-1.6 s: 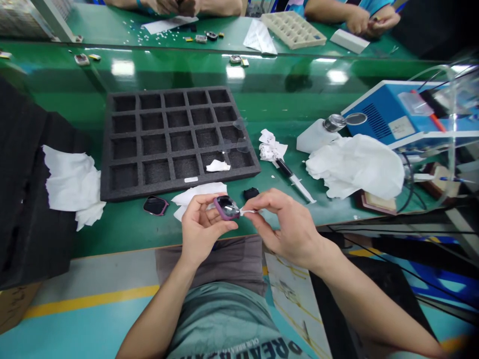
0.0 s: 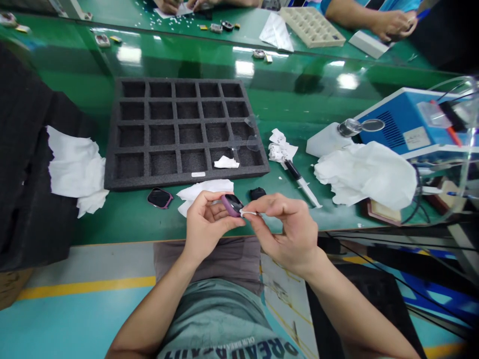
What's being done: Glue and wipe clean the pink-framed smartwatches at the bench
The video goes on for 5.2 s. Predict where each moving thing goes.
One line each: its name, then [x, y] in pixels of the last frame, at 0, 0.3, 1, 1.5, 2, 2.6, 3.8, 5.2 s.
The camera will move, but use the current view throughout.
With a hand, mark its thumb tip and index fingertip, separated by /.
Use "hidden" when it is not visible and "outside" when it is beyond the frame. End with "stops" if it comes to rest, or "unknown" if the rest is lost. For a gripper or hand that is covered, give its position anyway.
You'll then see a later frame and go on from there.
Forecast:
pink-framed smartwatch: [233, 205] [233, 206] [234, 205] [234, 205] [238, 208] [240, 209] [241, 211] [224, 204]
small white wipe: [246, 212] [247, 212] [249, 212] [248, 212] [247, 209] [261, 196] [251, 203] [240, 204]
left hand: [248, 226]/[222, 201] [248, 227]/[222, 200] [249, 226]/[223, 200] [250, 225]/[224, 200] [247, 219]/[236, 199] [253, 226]/[236, 198] [252, 231]/[236, 199] [219, 211]/[227, 194]
right hand: [250, 215]/[265, 223] [250, 214]/[267, 224] [252, 213]/[269, 224] [252, 214]/[269, 225] [250, 210]/[263, 212] [260, 198]/[280, 196] [258, 203]/[258, 204] [247, 210]/[253, 222]

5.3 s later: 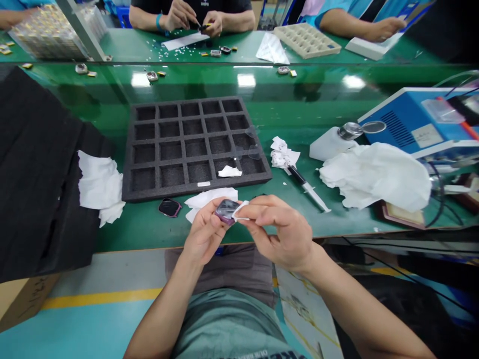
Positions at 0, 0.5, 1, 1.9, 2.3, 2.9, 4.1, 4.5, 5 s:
pink-framed smartwatch: [228, 210] [227, 210] [225, 209] [226, 207] [227, 207] [229, 206] [221, 204] [221, 202] [208, 250]
small white wipe: [239, 211] [243, 204] [235, 211] [256, 202] [246, 208] [244, 213] [286, 179] [347, 155] hidden
left hand: [222, 215]/[232, 200] [217, 212]/[232, 203] [218, 213]/[229, 200] [217, 211]/[231, 198] [221, 213]/[231, 198] [238, 219]/[222, 200] [206, 202]/[228, 197] [206, 201]/[227, 195] [216, 280]/[201, 232]
right hand: [250, 216]/[256, 229] [248, 210]/[255, 216] [239, 217]/[256, 233] [261, 197]/[284, 189] [249, 202]/[269, 191] [247, 208]/[275, 206] [283, 186]/[301, 180] [352, 156]/[393, 152] [281, 203]/[277, 201]

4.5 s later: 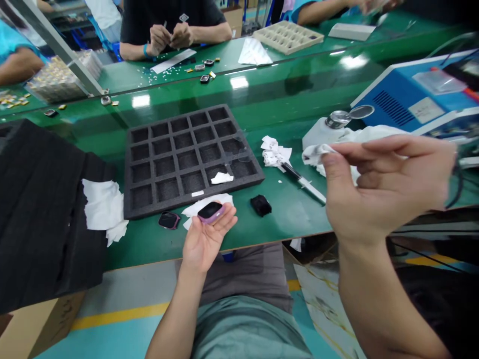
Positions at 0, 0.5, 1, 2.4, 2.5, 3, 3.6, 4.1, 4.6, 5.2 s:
pink-framed smartwatch: [211, 211] [200, 261] [152, 264] [208, 249] [208, 249] hidden hidden hidden hidden hidden
large white cleaning cloth: [202, 205] [202, 205] [201, 225] [286, 212] [300, 226] [221, 235] [221, 221] [217, 225] [215, 239] [211, 232]
left hand: [194, 213]/[217, 204] [206, 290]/[191, 244] [165, 277]/[143, 257] [230, 188]/[247, 183] [221, 199]/[241, 196] [205, 224]/[212, 216] [221, 227]/[218, 216] [207, 218]/[218, 219] [203, 216]/[215, 223] [203, 215]/[213, 223]
right hand: [323, 153]/[355, 144] [268, 205]/[264, 203] [212, 237]/[213, 243] [381, 203]/[355, 207] [357, 245]/[343, 244] [270, 206]/[231, 207] [225, 227]/[227, 224] [218, 231]/[230, 241] [216, 222]/[226, 236] [216, 232]/[214, 224]

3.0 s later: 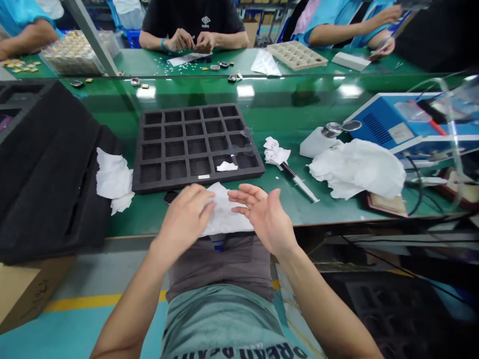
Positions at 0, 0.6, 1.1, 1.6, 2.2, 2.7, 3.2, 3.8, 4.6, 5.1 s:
large white cleaning cloth: [224, 210] [223, 200] [219, 195] [203, 209] [199, 203] [192, 215] [190, 208] [211, 194] [212, 203] [211, 205]
left hand: [210, 200]/[216, 195] [222, 208]/[220, 198] [214, 194]/[222, 197] [209, 193]/[219, 202] [209, 192]/[217, 201] [208, 193]/[213, 205] [208, 190]/[209, 207] [221, 192]/[225, 209] [211, 191]/[223, 207] [210, 188]/[218, 209]
right hand: [272, 186]/[236, 188] [226, 208]/[227, 207] [222, 206]/[231, 216] [220, 199]/[228, 213] [219, 208]/[218, 201] [215, 201]/[217, 207] [210, 200]/[214, 204] [228, 206]/[223, 205] [222, 208]/[220, 209] [221, 204]/[218, 204]

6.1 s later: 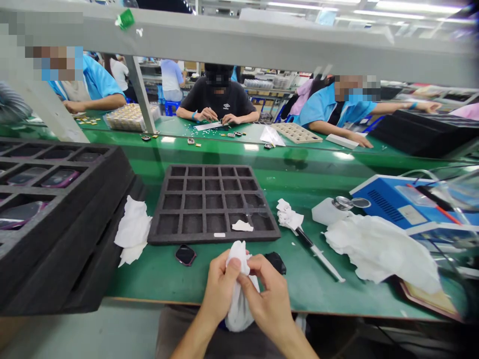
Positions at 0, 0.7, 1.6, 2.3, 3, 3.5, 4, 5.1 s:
pink-framed smartwatch: hidden hidden hidden hidden [247, 259] [242, 261] [236, 263] [235, 269]
large white cleaning cloth: [239, 284] [237, 283] [253, 297] [248, 295] [250, 278] [259, 262] [338, 281] [302, 279]
left hand: [241, 256]/[249, 266] [231, 253]/[239, 278] [253, 284]/[255, 257] [252, 277]/[256, 266] [227, 249]/[240, 242] [217, 246]/[237, 250] [225, 264]/[234, 245] [228, 272]/[233, 261]
right hand: [241, 270]/[240, 274] [240, 274]/[243, 276] [252, 275]/[253, 269] [250, 285]/[247, 282] [251, 270]/[244, 264] [273, 247]/[269, 242] [355, 271]/[359, 253] [324, 269]/[316, 253]

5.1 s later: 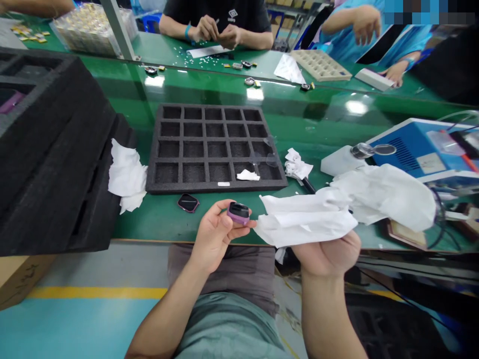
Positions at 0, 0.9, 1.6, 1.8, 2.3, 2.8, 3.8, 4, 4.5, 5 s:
pink-framed smartwatch: [239, 212] [243, 219] [239, 220] [242, 214] [236, 209] [227, 210] [249, 204] [247, 207] [241, 200] [241, 200]
large white cleaning cloth: [305, 218] [310, 222] [247, 218] [245, 197] [285, 201] [269, 210] [360, 223] [364, 226] [328, 226] [345, 226]
left hand: [233, 216]/[235, 206] [258, 238]/[238, 205] [248, 228]/[244, 205] [252, 228]/[243, 202] [241, 222]/[233, 195] [228, 222]/[228, 197] [243, 221]/[248, 208] [242, 219]/[242, 202] [251, 207]/[252, 187] [355, 205]/[351, 215]
right hand: [331, 209]/[327, 195] [338, 213]/[332, 201] [251, 216]/[247, 219] [253, 194]/[249, 195] [298, 193]/[302, 192] [282, 201]/[283, 201] [389, 217]/[383, 195] [392, 220]/[394, 201] [360, 215]/[337, 210] [392, 232]/[386, 217]

